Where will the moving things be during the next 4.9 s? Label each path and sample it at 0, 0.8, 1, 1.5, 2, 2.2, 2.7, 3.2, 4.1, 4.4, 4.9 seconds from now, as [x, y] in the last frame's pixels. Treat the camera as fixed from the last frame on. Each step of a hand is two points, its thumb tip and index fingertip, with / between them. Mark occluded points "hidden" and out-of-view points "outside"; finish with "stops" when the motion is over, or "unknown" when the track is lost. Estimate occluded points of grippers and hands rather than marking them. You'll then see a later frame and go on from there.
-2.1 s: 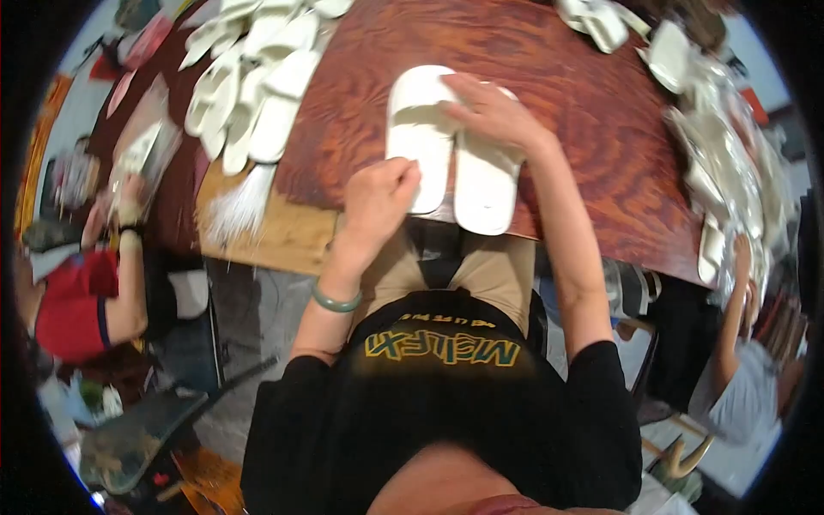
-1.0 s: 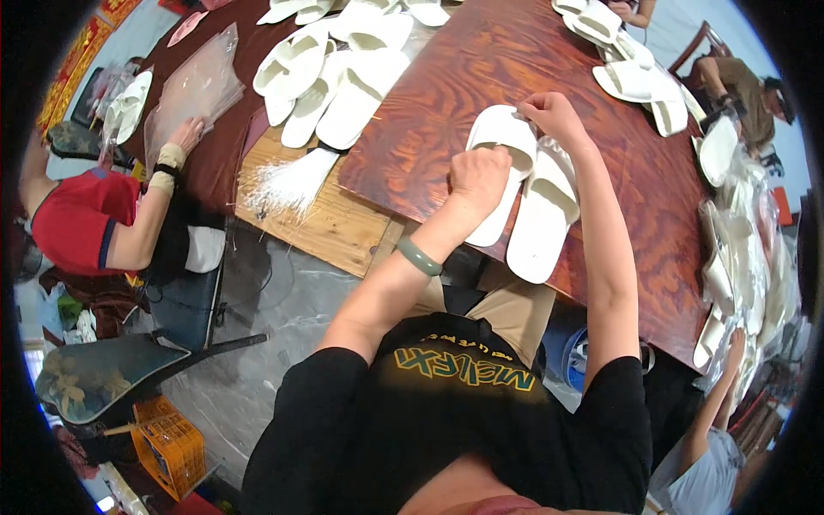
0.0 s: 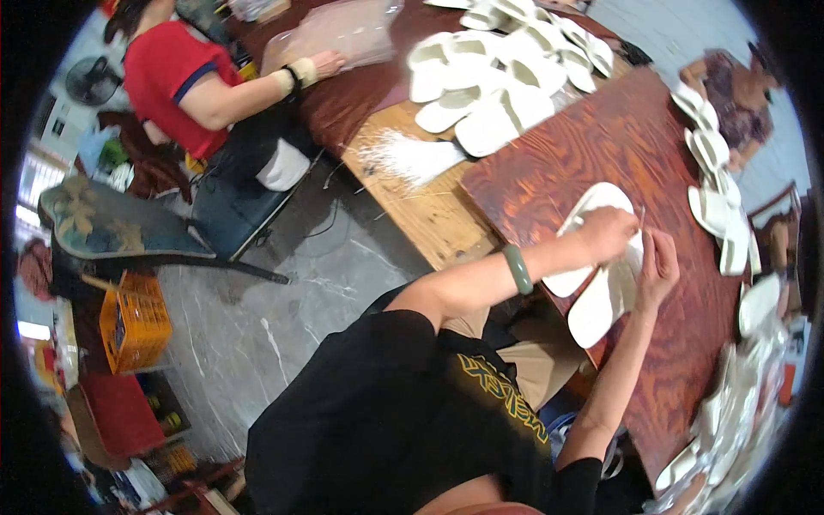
thin plastic loop fastener: [642, 223] [638, 229] [640, 225] [643, 223] [651, 239] [650, 239] [651, 238] [655, 240] [646, 247] [647, 219] [667, 217]
left hand: [630, 232]/[631, 229] [624, 218]/[624, 227] [622, 218]/[622, 226] [626, 191]/[619, 192] [642, 237]/[634, 239] [640, 236]/[632, 239] [641, 241]/[635, 243] [648, 245]/[639, 249] [645, 242]/[644, 247] [650, 223]/[650, 226] [654, 199]/[656, 204]
right hand: [648, 235]/[649, 227] [619, 257]/[620, 241] [594, 246]/[590, 224] [606, 284]/[606, 277] [596, 300]/[589, 319] [594, 306]/[596, 328] [598, 316]/[599, 339] [623, 288]/[618, 303] [631, 286]/[632, 293] [642, 236]/[640, 232] [662, 232]/[659, 224]

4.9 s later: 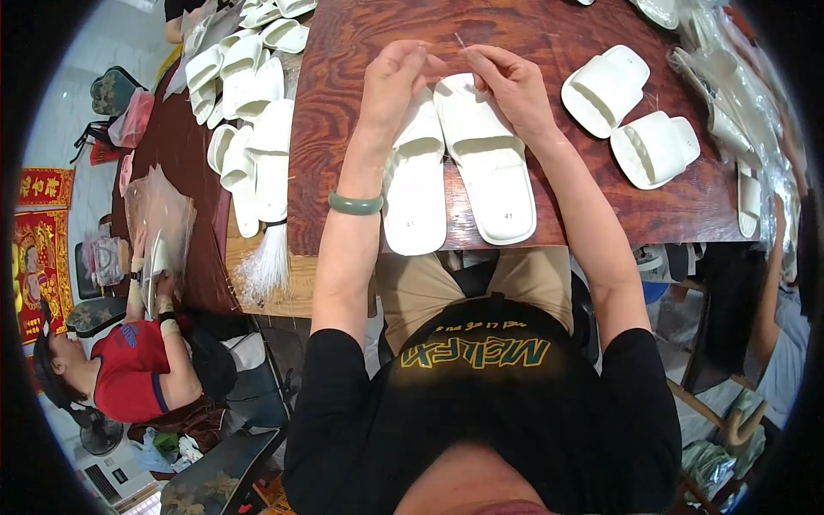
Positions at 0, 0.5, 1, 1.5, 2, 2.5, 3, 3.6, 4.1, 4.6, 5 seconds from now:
thin plastic loop fastener: [457, 45] [452, 62] [455, 61] [455, 64] [460, 62] [471, 60] [474, 61] [474, 62] [459, 66] stops
left hand: [424, 52]/[435, 50] [437, 62]/[443, 56] [438, 62]/[447, 58] [442, 65]/[451, 62] [448, 66]/[458, 64] [456, 66]/[467, 68] [458, 61]/[468, 67] [456, 62]/[465, 66] [446, 66]/[458, 67] stops
right hand: [469, 63]/[459, 59] [468, 69]/[470, 62] [467, 69]/[470, 62] [467, 73]/[467, 66] [475, 70]/[474, 64] [488, 64]/[483, 60] [490, 65]/[487, 62] [488, 69]/[480, 62] [470, 72]/[468, 64] stops

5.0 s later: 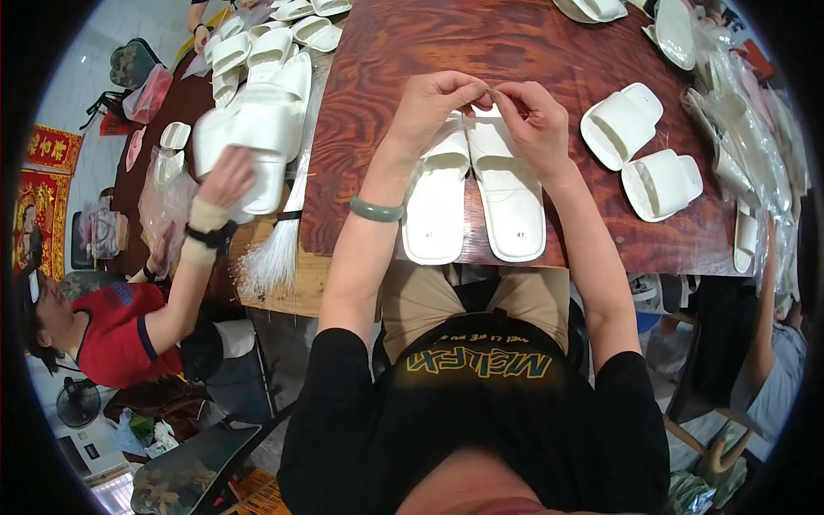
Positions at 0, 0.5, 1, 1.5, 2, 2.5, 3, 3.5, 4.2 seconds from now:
white slide slipper: [436, 191] [436, 191] [429, 171] [407, 146] [229, 122] [239, 166] stops
white slide slipper: [506, 184] [506, 184] [506, 184] [481, 175] [269, 117] [274, 157] stops
white slide slipper: [661, 184] [661, 184] [661, 184] [661, 184] [661, 184] [661, 184] [576, 172] [511, 166] [511, 166]
white slide slipper: [622, 125] [622, 125] [622, 125] [622, 125] [622, 125] [622, 125] [605, 135] [580, 168] [580, 168]
thin plastic loop fastener: hidden hidden hidden hidden hidden hidden hidden [536, 305] [502, 269]
left hand: [478, 86]/[488, 89] [397, 15]/[409, 12] [470, 206]/[431, 182] [455, 156]/[442, 161] [240, 115]/[240, 136] [215, 173]/[222, 169] [378, 209]/[388, 208] [527, 291]/[548, 286] [484, 262]/[491, 250]
right hand: [499, 98]/[499, 92] [509, 82]/[508, 79] [514, 81]/[514, 75] [541, 74]/[537, 73] [507, 87]/[506, 85] [664, 155]/[660, 103] [585, 137]/[594, 139] [508, 295]/[502, 273] [515, 274]/[499, 284]

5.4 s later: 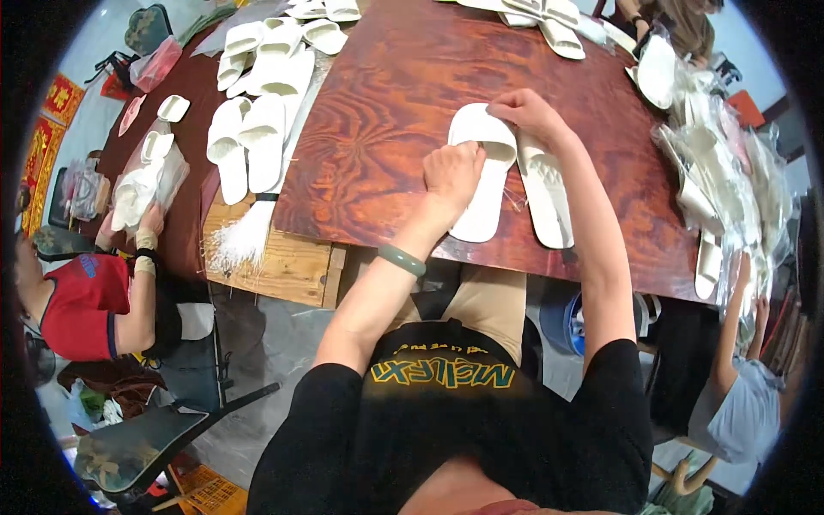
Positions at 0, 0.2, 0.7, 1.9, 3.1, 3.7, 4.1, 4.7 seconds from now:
thin plastic loop fastener: [488, 116] [479, 116] hidden [499, 106] [537, 115] [544, 122] [550, 122] [527, 93]
left hand: [481, 151]/[472, 160] [481, 145]/[470, 152] [480, 139]/[470, 145] [498, 108]/[500, 102] [535, 112]/[533, 117] [541, 120]/[542, 128] [545, 117]/[548, 125] [517, 94]/[526, 100]
right hand: [491, 109]/[493, 112] [477, 113]/[482, 122] [483, 109]/[481, 108] [509, 195]/[507, 176] [527, 243]/[524, 221] [542, 192]/[538, 177] [538, 182]/[533, 170] [533, 96]/[531, 90]

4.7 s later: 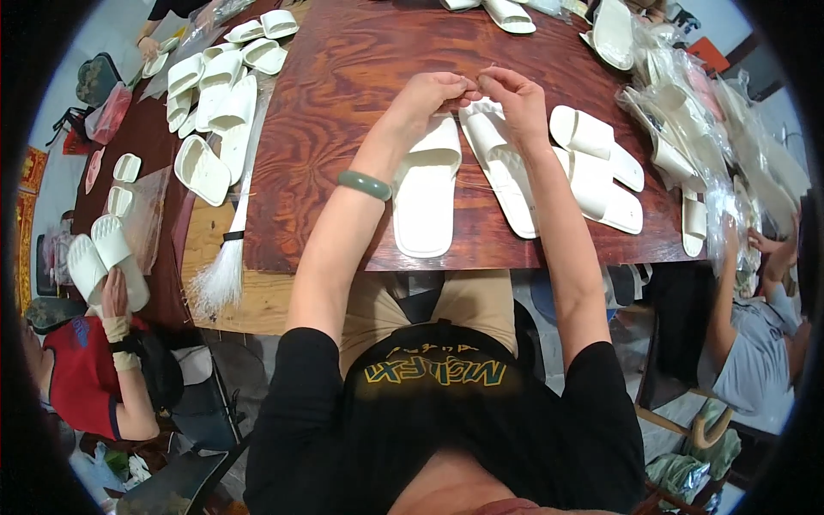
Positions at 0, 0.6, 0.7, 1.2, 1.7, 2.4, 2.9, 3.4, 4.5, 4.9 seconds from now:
thin plastic loop fastener: [478, 80] [468, 89] [466, 91] [462, 94] [465, 93] [463, 95] [467, 95] [465, 95] [444, 117] [444, 117]
left hand: [466, 83]/[477, 87] [448, 88]/[462, 89] [449, 90]/[463, 92] [454, 94]/[466, 102] [456, 96]/[466, 107] [459, 97]/[468, 107] [460, 98]/[468, 109] [459, 97]/[468, 109] [184, 40]/[183, 36] [328, 407]/[342, 376]
right hand: [485, 82]/[481, 76] [473, 94]/[475, 89] [471, 96]/[472, 90] [467, 99]/[470, 92] [470, 97]/[470, 93] [471, 99]/[471, 94] [471, 99]/[471, 95] [472, 99]/[470, 96] [481, 92]/[483, 90] [493, 84]/[490, 84]

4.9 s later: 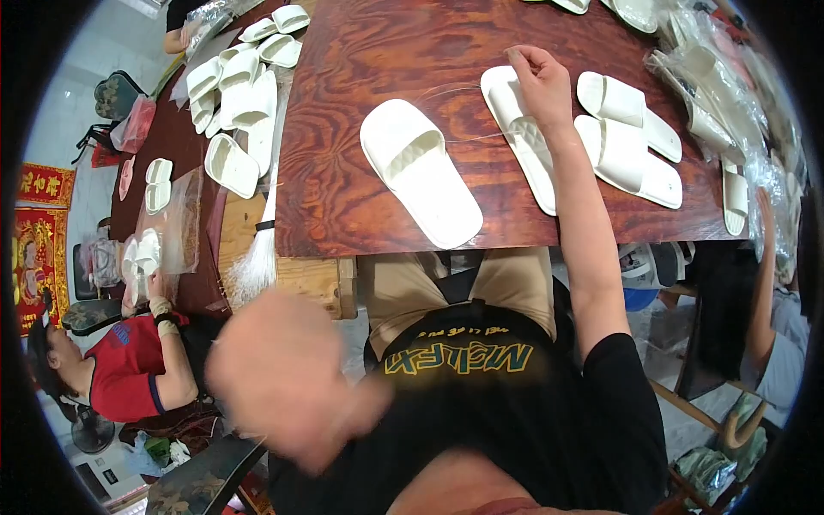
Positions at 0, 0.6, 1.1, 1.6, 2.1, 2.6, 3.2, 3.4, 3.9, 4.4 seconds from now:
white slide slipper: [421, 174] [418, 171] [303, 152] [205, 178] [178, 238] [178, 238] [178, 238] [178, 238] [178, 238] hidden
white slide slipper: [521, 138] [490, 154] [341, 178] [235, 169] [195, 215] [195, 215] [195, 215] [195, 215] [195, 215] hidden
white slide slipper: [627, 161] [627, 161] [627, 161] [615, 159] [459, 153] [462, 151] [462, 151] [466, 150] [462, 152] [451, 149]
white slide slipper: [627, 113] [627, 113] [627, 113] [624, 110] [496, 135] [468, 181] stops
thin plastic loop fastener: hidden hidden hidden hidden hidden [464, 221] [470, 117] [442, 104] [448, 126] [475, 142]
left hand: [328, 392]/[343, 361] [486, 149]/[437, 147] [295, 165]/[303, 149] [214, 171]/[216, 169] [378, 188]/[388, 190] [459, 230]/[466, 238] [470, 139]/[477, 146] [471, 139]/[477, 146] [474, 139]/[481, 142] [476, 137]/[494, 144]
right hand: [511, 54]/[508, 53] [503, 129]/[492, 87] [524, 158]/[525, 127] [626, 138]/[625, 123] [475, 146]/[481, 141] [470, 149]/[472, 148] [474, 87]/[474, 80] [435, 88]/[442, 80] [409, 81]/[410, 76] [482, 212]/[454, 200]

